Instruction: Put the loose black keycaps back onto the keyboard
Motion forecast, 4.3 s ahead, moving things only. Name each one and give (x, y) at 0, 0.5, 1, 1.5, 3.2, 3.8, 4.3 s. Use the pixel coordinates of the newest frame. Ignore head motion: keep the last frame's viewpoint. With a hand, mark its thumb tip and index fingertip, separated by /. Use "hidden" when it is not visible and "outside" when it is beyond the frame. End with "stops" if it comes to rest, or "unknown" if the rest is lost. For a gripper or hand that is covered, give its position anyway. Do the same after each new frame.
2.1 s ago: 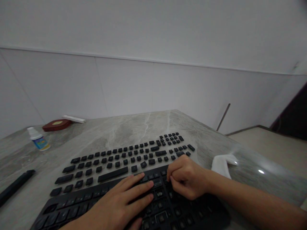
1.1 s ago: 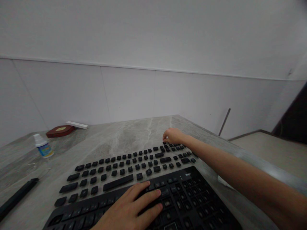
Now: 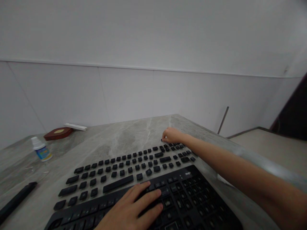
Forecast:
small black keycap: (163, 140) (172, 176) (180, 186) (182, 188) (181, 185) stops
left hand: (152, 221)/(162, 205) (147, 222)/(163, 206) (138, 219)/(162, 206) (138, 222)/(163, 207) unknown
right hand: (161, 141)/(162, 138) (175, 176)/(176, 179) (185, 189)/(187, 192) (186, 191)/(191, 192) (175, 155)/(188, 165) (173, 150)/(184, 162) (170, 139)/(171, 137)

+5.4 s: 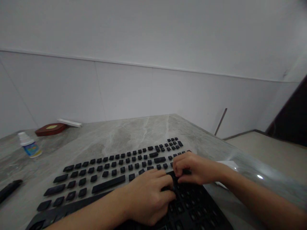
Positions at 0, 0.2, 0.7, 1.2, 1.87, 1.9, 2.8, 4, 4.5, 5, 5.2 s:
small black keycap: (177, 178) (178, 182) (180, 184) (181, 187) stops
left hand: (167, 203)/(172, 201) (166, 202)/(172, 200) (167, 201)/(178, 197) stops
right hand: (177, 179)/(179, 178) (179, 187)/(182, 184) (184, 187)/(184, 188) (184, 189)/(183, 190) (185, 189)/(186, 191) (185, 189)/(186, 191) (184, 186)/(187, 189) (185, 188)/(179, 189) stops

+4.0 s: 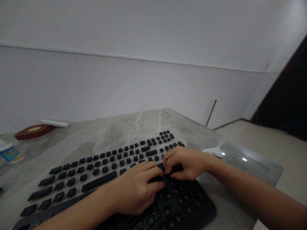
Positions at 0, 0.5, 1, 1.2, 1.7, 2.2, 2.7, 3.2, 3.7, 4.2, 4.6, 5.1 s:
left hand: (156, 190)/(167, 187) (156, 190)/(167, 187) (156, 191)/(167, 187) (156, 190)/(168, 187) (156, 190)/(168, 187) (157, 189)/(168, 186) (157, 190)/(168, 188) (157, 190)/(171, 187) (158, 190)/(174, 185) (158, 190)/(173, 179) (160, 192)/(173, 174) (163, 193)/(173, 175)
right hand: (173, 177)/(168, 178) (173, 177)/(168, 179) (172, 176)/(168, 179) (172, 175)/(168, 178) (172, 177)/(170, 180) (172, 178)/(168, 178) (173, 180)/(175, 180) (174, 180)/(180, 182) (175, 180)/(185, 181) (172, 137)/(182, 147) (168, 128)/(169, 131) (159, 133)/(160, 131)

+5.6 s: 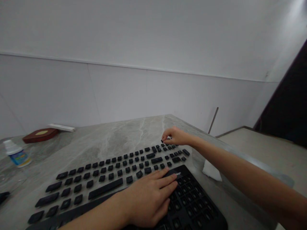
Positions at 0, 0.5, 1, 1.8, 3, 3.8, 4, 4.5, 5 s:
small black keycap: (162, 141) (180, 179) (182, 179) (183, 181) (182, 179) (179, 183) (179, 183) (181, 190) (180, 181)
right hand: (164, 143)/(164, 143) (182, 181)/(183, 184) (184, 181)/(186, 187) (185, 183)/(188, 187) (186, 183)/(179, 182) (179, 188)/(182, 184) (179, 191)/(180, 182) (182, 200)/(184, 182) (180, 182)/(181, 181)

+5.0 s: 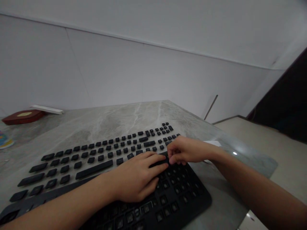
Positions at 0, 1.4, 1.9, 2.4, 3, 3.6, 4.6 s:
right hand: (171, 164)/(173, 163) (175, 165)/(169, 162) stops

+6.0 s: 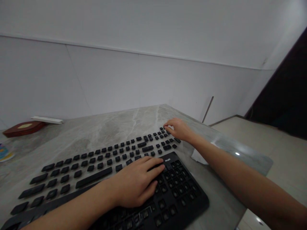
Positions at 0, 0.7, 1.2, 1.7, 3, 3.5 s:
small black keycap: hidden (161, 129) (158, 135) (171, 163) (174, 166) (175, 165)
right hand: (166, 127)/(164, 128) (158, 126)/(160, 125) (159, 137)/(158, 137) (173, 165)/(171, 165) (171, 165)/(174, 161) (167, 135)/(173, 141)

